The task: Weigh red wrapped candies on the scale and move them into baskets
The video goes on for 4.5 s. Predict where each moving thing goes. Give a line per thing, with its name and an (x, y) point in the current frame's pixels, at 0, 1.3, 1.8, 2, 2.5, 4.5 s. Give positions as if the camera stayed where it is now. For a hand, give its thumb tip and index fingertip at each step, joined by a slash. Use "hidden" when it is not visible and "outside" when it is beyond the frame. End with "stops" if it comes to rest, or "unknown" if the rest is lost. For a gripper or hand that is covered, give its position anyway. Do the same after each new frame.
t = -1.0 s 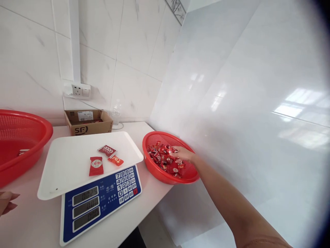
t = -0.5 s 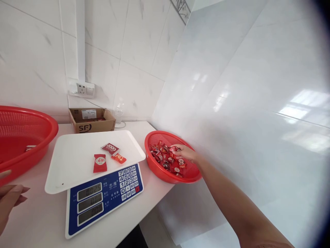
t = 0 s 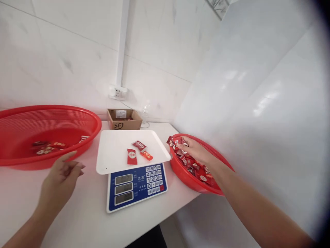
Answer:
handful of red wrapped candies: (175, 143) (149, 147) (145, 151) (150, 148) (143, 143) (138, 153)
right hand: (176, 144)/(175, 143) (144, 149)/(147, 149) (140, 156)/(143, 155) (145, 151)/(147, 151) (138, 146)/(140, 144) (192, 149)/(192, 156)

